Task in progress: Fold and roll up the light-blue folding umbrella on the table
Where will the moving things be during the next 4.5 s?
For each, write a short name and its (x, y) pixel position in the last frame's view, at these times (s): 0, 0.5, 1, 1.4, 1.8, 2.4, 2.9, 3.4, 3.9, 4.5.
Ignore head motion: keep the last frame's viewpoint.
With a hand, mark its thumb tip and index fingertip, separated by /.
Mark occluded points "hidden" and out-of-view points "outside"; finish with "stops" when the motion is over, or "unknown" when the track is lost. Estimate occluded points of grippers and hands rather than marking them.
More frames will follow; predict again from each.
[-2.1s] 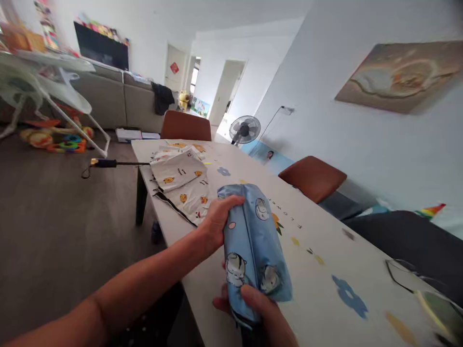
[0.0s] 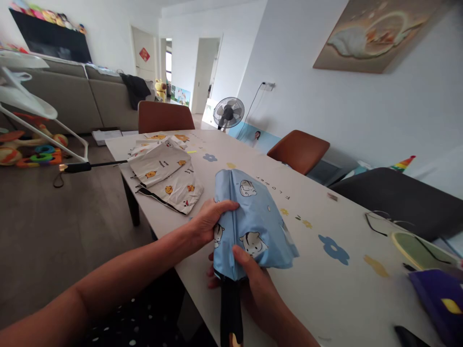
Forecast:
light-blue folding umbrella: (245, 229) (251, 230) (241, 235) (243, 237) (252, 235) (235, 231) (228, 228) (234, 235) (242, 235) (239, 237)
left hand: (239, 204)/(240, 201) (237, 198)/(243, 204) (228, 170)/(226, 170) (272, 220)/(291, 230) (270, 210)/(273, 218) (188, 208)/(189, 218) (180, 216)/(179, 223) (170, 209)/(171, 221) (230, 197)/(237, 174) (213, 174)/(208, 187)
right hand: (236, 241)/(218, 249) (229, 257)/(219, 271) (222, 260)/(222, 272) (222, 258)/(223, 261) (222, 258)/(225, 261) (236, 236)/(230, 257) (229, 242)/(231, 263) (228, 252)/(229, 273) (227, 263)/(235, 300) (238, 257)/(249, 302)

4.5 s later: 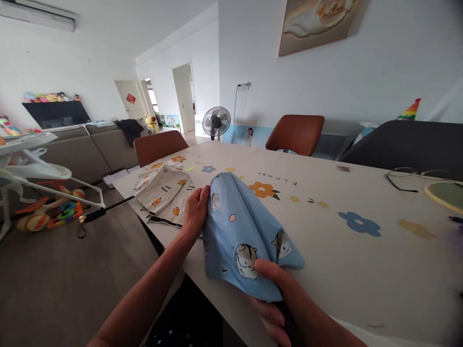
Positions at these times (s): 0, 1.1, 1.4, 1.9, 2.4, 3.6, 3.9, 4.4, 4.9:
light-blue folding umbrella: (246, 239) (259, 233) (254, 233) (248, 227) (247, 228) (250, 239) (245, 241) (244, 240) (251, 242)
left hand: (207, 186)/(207, 200) (241, 196)/(236, 188) (241, 196)/(240, 193) (239, 194)/(237, 192) (235, 198)/(234, 194) (222, 188)/(223, 189) (217, 193)/(218, 193) (216, 194)/(218, 194) (244, 193)/(249, 185)
right hand: (249, 259)/(271, 303) (243, 281)/(264, 320) (241, 277)/(257, 306) (247, 261)/(233, 250) (241, 256)/(240, 247) (235, 271)/(240, 287) (242, 247)/(227, 280) (235, 276)/(223, 274) (240, 281)/(240, 274)

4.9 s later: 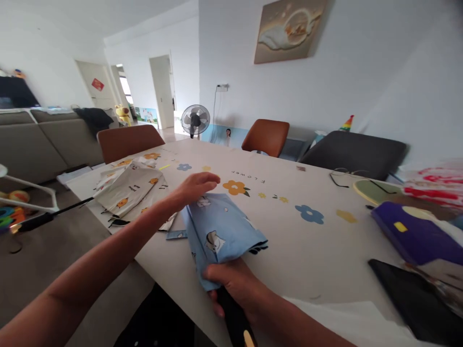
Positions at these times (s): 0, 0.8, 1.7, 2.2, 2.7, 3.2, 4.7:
light-blue folding umbrella: (218, 236) (221, 238) (201, 236) (200, 235) (204, 236) (208, 228) (203, 230)
left hand: (214, 189)/(219, 182) (211, 188)/(217, 191) (137, 232)/(134, 238) (135, 228)/(130, 235) (180, 256)/(186, 250) (214, 263)/(215, 266) (214, 278)/(215, 277)
right hand: (206, 275)/(207, 268) (202, 273)/(203, 267) (217, 232)/(215, 262) (214, 241)/(213, 265) (211, 244)/(211, 265) (217, 231)/(210, 261) (207, 243)/(204, 264)

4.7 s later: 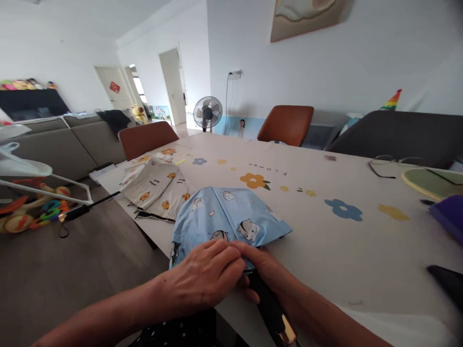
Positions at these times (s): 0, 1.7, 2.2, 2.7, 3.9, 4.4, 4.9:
light-blue folding umbrella: (224, 226) (239, 234) (241, 229) (235, 233) (230, 233) (237, 231) (239, 234)
left hand: (238, 275)/(240, 274) (212, 192)/(185, 169) (219, 216)/(193, 194) (219, 197)/(220, 194) (209, 193)/(213, 193) (216, 193)/(216, 190) (266, 218)/(274, 225)

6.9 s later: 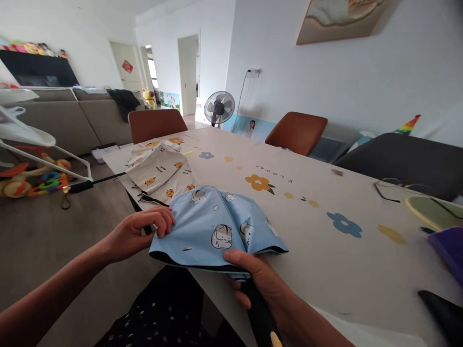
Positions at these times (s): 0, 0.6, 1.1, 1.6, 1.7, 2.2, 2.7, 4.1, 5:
light-blue folding umbrella: (218, 231) (221, 233) (231, 233) (299, 199) (298, 195) (267, 204) (260, 196) (262, 210) (268, 210)
left hand: (166, 231)/(159, 240) (162, 222)/(164, 235) (213, 206)/(198, 173) (292, 191)/(266, 147) (292, 181)/(264, 146) (266, 175)/(265, 182) (258, 176)/(257, 175) (251, 176)/(250, 179) (263, 193)/(262, 195)
right hand: (227, 249)/(231, 262) (224, 256)/(222, 269) unknown

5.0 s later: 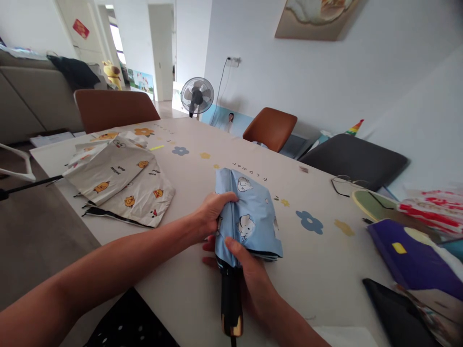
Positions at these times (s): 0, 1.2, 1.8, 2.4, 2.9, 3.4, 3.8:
light-blue folding umbrella: (242, 218) (242, 226) (250, 224) (226, 220) (224, 224) (228, 227) (242, 231)
left hand: (237, 198)/(237, 199) (256, 194)/(263, 193) (277, 191)/(290, 196) (178, 201)/(177, 209) (174, 208)/(174, 215) (180, 205)/(186, 207) (232, 225)/(219, 191)
right hand: (228, 235)/(216, 235) (220, 253)/(222, 260) (221, 254)/(224, 258) (238, 226)/(227, 255) (222, 245)/(228, 259) (222, 251)/(225, 266) (214, 265)/(227, 306)

